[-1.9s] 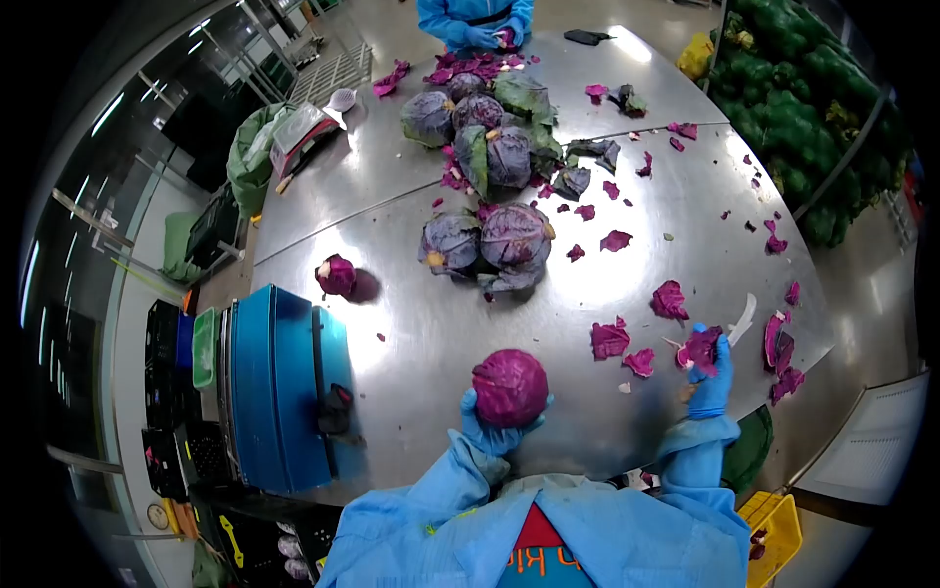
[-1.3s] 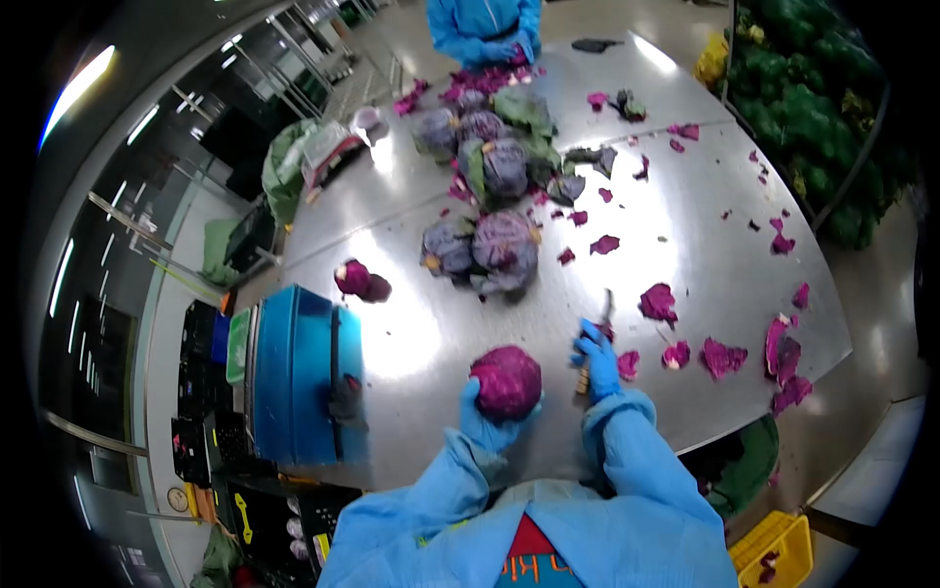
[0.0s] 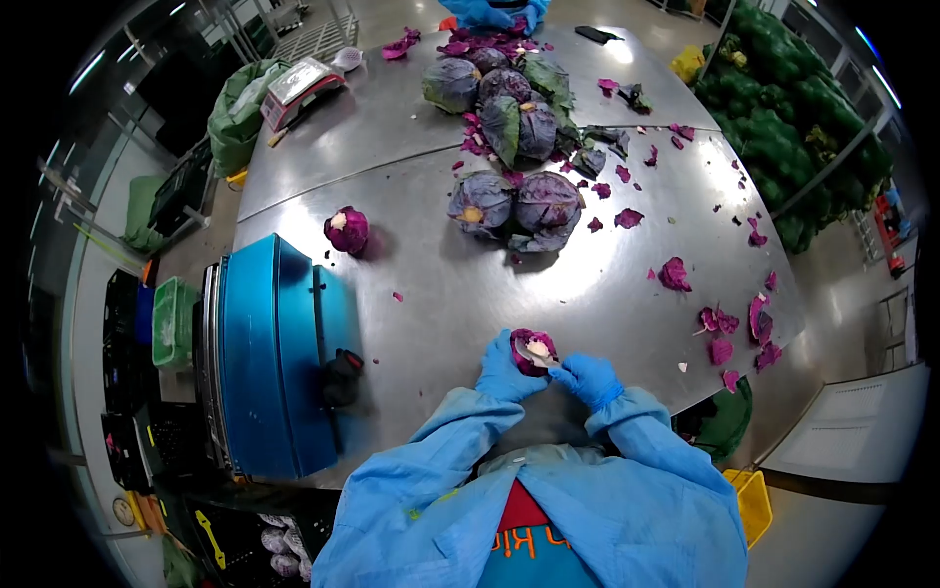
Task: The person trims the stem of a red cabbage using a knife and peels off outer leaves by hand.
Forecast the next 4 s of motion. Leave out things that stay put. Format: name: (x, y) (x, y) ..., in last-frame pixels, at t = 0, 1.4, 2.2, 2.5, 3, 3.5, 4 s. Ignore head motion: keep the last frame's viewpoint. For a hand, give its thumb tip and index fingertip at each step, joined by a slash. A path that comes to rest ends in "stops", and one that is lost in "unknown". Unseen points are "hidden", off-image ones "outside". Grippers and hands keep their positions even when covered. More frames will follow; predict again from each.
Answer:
peeled red cabbage: (532, 353) (542, 347) (541, 347) (543, 347) (543, 344) (559, 350) (513, 358)
curved knife: (549, 363) (566, 339) (556, 355) (550, 343) (565, 347) (551, 322) (632, 302)
left hand: (548, 376)/(519, 339) (564, 371)/(522, 321) (554, 370)/(521, 321) (559, 368)/(520, 321) (559, 366)/(521, 320) (567, 374)/(541, 322) (526, 374)/(491, 331)
right hand: (550, 374)/(567, 375) (557, 341)/(554, 326) (560, 358)/(569, 369) (559, 345)/(563, 368) (562, 347)/(564, 354) (567, 350)/(558, 337) (626, 319)/(643, 293)

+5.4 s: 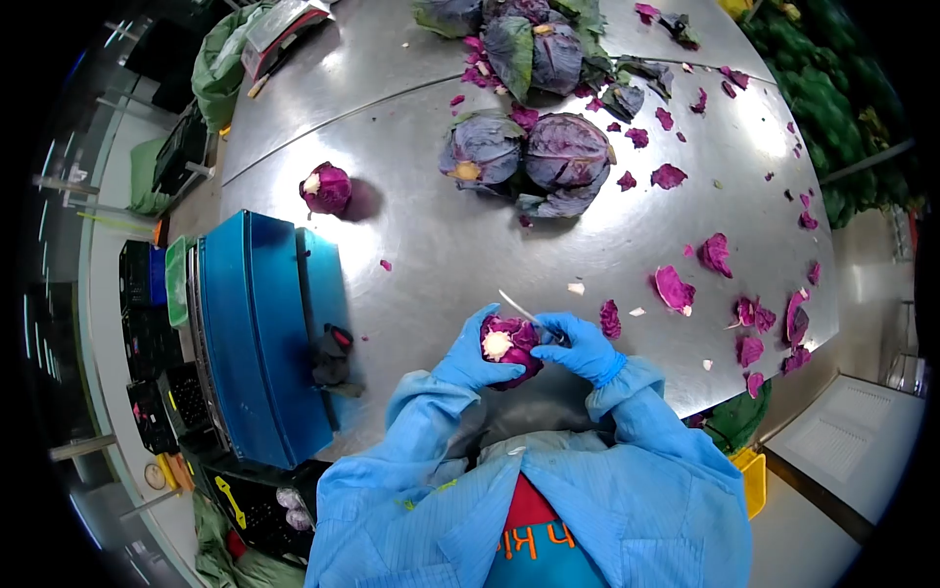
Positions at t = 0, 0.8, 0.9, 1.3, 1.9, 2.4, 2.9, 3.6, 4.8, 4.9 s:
peeled red cabbage: (510, 350) (507, 353) (503, 356) (484, 365) (506, 380) (487, 374) (491, 353) (526, 354) stops
curved knife: (532, 318) (612, 272) (598, 288) (535, 353) (536, 346) (537, 340) (597, 319) (547, 368) (535, 345) (559, 341)
small purple cabbage leaf: hidden hidden hidden (526, 359) (711, 203) stops
left hand: (521, 374)/(494, 308) (513, 379)/(491, 309) (511, 389)/(487, 316) (493, 393)/(462, 329) (509, 407)/(486, 332) (481, 374)/(472, 350) (491, 371)/(481, 327) (544, 382)/(496, 321) (543, 371)/(502, 320) (545, 373)/(505, 316)
right hand: (536, 358)/(533, 316) (604, 290)/(611, 277) (569, 329)/(582, 298) (528, 366)/(527, 353) (516, 366)/(502, 321) (522, 342)/(522, 329) (598, 316)/(595, 295) (554, 385)/(569, 383) (541, 360)/(558, 358) (540, 354)/(553, 342)

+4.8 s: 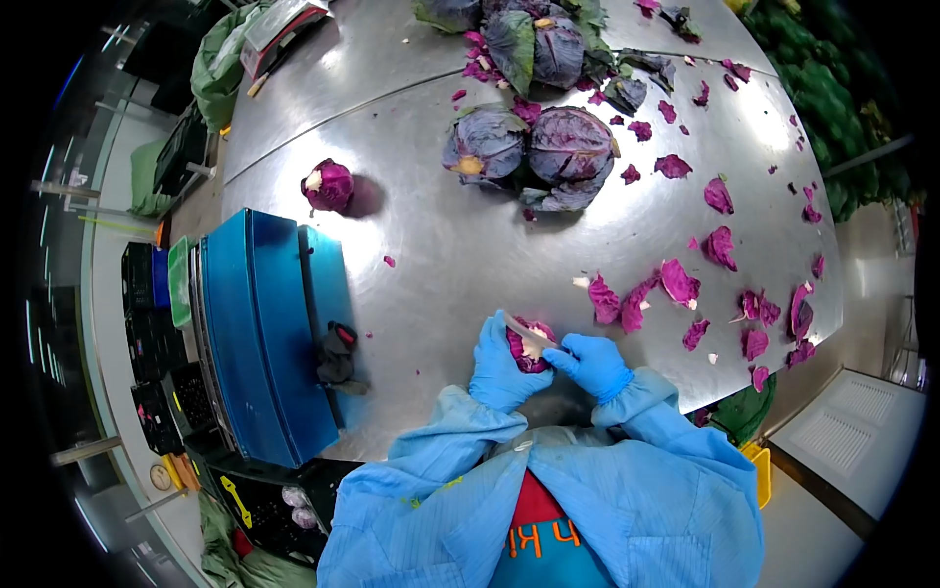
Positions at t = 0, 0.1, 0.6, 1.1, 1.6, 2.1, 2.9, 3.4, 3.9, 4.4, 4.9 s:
peeled red cabbage: (530, 345) (533, 347) (541, 345) (514, 354) (511, 343) (501, 351) (507, 362) (493, 372) (493, 359) (522, 343) (483, 350)
curved knife: (540, 340) (565, 335) (533, 294) (663, 278) (517, 318) (588, 276) (527, 318) (518, 330) (648, 260) (559, 326) (543, 321)
white-tipped cabbage leaf: hidden hidden hidden (641, 296) (646, 294) (646, 294) (646, 294) (646, 294) (697, 274) hidden hidden
large purple cabbage leaf: hidden hidden hidden hidden hidden (556, 319) (574, 337) (574, 337) (634, 285) hidden hidden
left hand: (549, 366)/(508, 315) (551, 368)/(510, 311) (554, 371)/(520, 310) (531, 379)/(486, 323) (532, 366)/(495, 311) (513, 376)/(480, 314) (525, 387)/(489, 332) (469, 376)/(439, 359) (494, 363)/(479, 336) (540, 358)/(489, 315) (454, 360)/(472, 317)
right hand: (547, 355)/(564, 353) (546, 348)/(559, 336) (546, 323)/(550, 316) (645, 299)/(658, 274) (527, 351)/(515, 319) (585, 289)/(592, 288) (533, 354)/(521, 333) (526, 353)/(529, 349) (644, 287)/(649, 263) (552, 338)/(549, 317) (659, 279)/(678, 255)

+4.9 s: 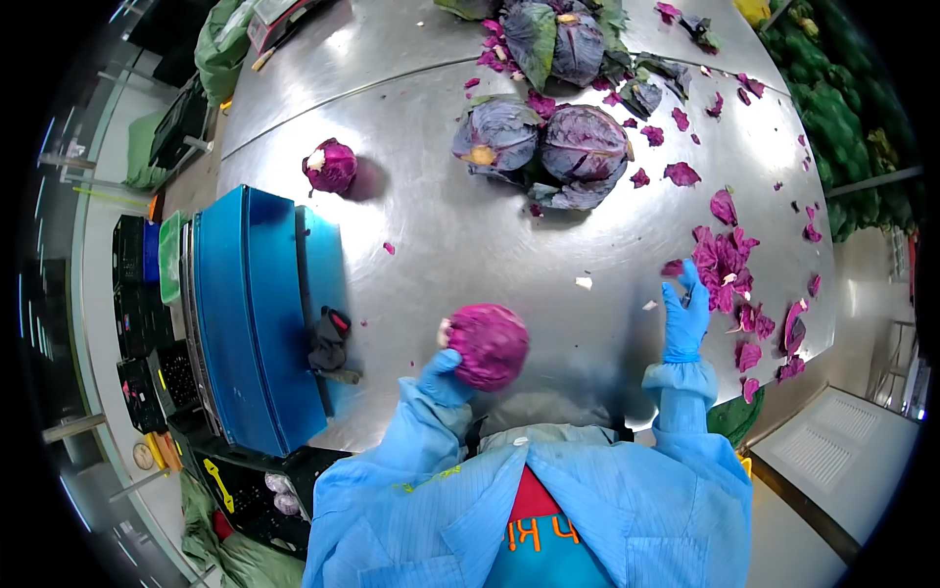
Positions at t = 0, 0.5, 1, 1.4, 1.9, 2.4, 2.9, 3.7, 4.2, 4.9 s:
peeled red cabbage: (485, 347) (458, 345) (549, 335) (555, 323) (568, 335) (542, 335) (547, 330) (552, 325) (558, 336) (536, 349)
curved knife: (545, 320) (530, 315) (593, 346) (572, 341) (604, 276) (557, 342) (554, 322) (563, 314) (580, 313) (636, 289)
left hand: (455, 356)/(473, 311) (473, 376)/(417, 305) (564, 362)/(522, 296) (576, 351)/(524, 289) (576, 362)/(546, 294) (556, 361)/(518, 299) (558, 357)/(516, 296) (565, 350)/(531, 297) (571, 365)/(533, 297) (556, 363)/(517, 307)
right hand: (662, 286)/(683, 263) (509, 306)/(507, 279) (597, 351)/(604, 357) (577, 358)/(591, 360) (611, 280)/(603, 307) (566, 358)/(579, 361) (569, 332)/(579, 349) (573, 324)/(581, 335) (570, 325)/(566, 310) (645, 296)/(649, 291)

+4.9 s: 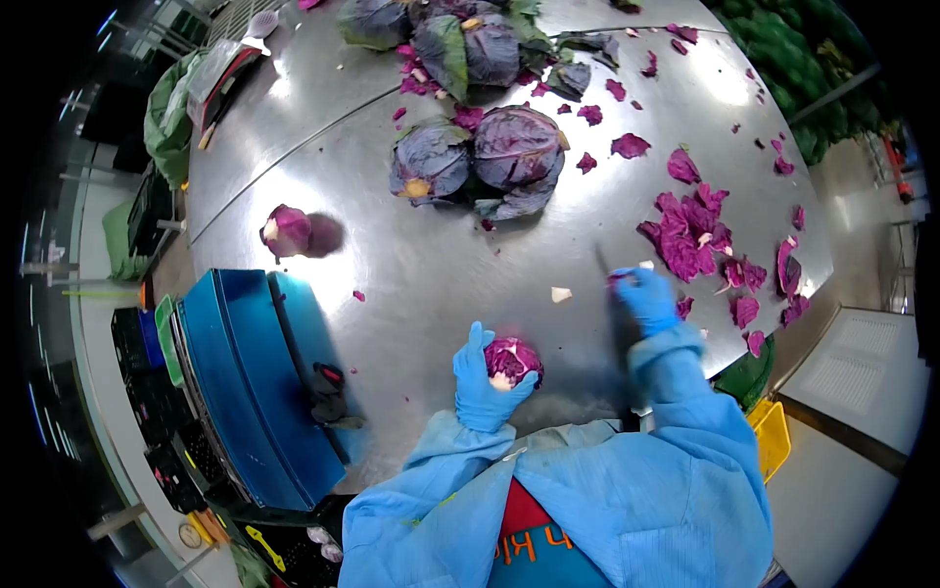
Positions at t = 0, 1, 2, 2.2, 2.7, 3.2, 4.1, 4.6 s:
peeled red cabbage: (511, 365) (504, 355) (504, 347) (508, 350) (491, 359) (510, 372) (482, 378) (498, 379)
curved knife: (608, 276) (506, 338) (501, 327) (527, 341) (595, 316) (615, 294) (649, 253) (510, 331)
wrinkled purple cabbage leaf: hidden hidden hidden hidden (552, 336) (610, 254) (610, 254) hidden
left hand: (536, 373)/(482, 329) (527, 359)/(506, 297) (521, 352)/(503, 295) (521, 357)/(499, 300) (502, 379)/(467, 320) (529, 397)/(496, 334) (491, 400)/(462, 339) (512, 393)/(475, 344)
right hand: (618, 281)/(622, 274) (524, 343)/(511, 319) (517, 331)/(511, 304) (534, 336)/(529, 314) (577, 310)/(583, 307) (521, 349)/(535, 317) (638, 277)/(648, 244) (510, 363)/(519, 357)

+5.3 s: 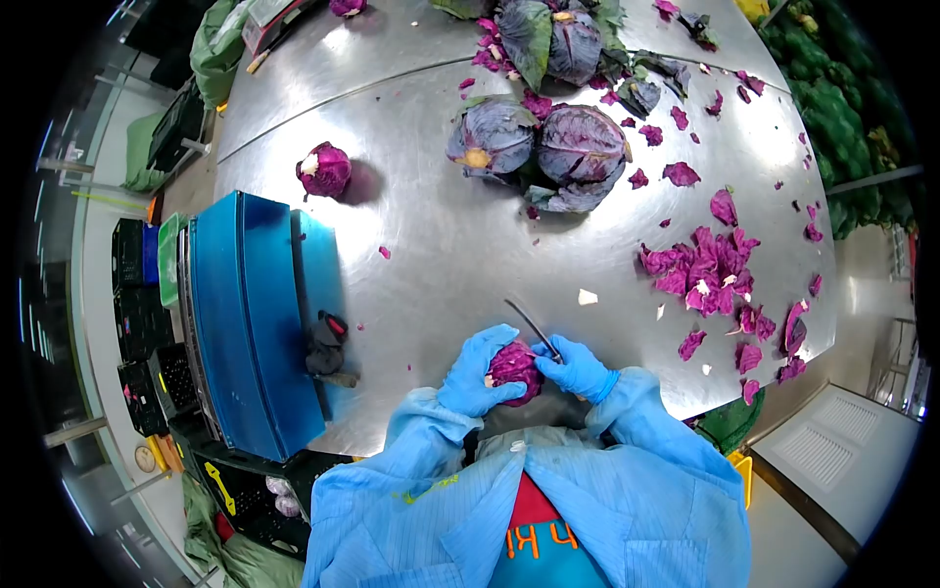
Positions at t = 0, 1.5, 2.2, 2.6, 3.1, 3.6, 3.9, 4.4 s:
peeled red cabbage: (514, 372) (494, 369) (510, 366) (495, 362) (482, 325) (509, 317) (514, 316) (520, 319)
curved knife: (539, 334) (678, 247) (565, 302) (634, 276) (613, 283) (547, 287) (506, 289) (512, 294)
long purple cabbage leaf: hidden hidden (529, 335) (591, 313) (662, 220) stops
left hand: (521, 392)/(511, 334) (480, 386)/(500, 337) (523, 386)/(527, 344) (469, 392)/(510, 318) (493, 350)/(481, 283) (530, 339)/(481, 291) (539, 326)/(503, 290) (540, 333)/(499, 287)
right hand: (537, 359)/(537, 353) (648, 252)/(639, 246) (540, 326)/(539, 327) (629, 276)/(629, 302) (585, 307)/(584, 283) (508, 335)/(519, 287) (517, 333)/(516, 285) (525, 342)/(517, 285)

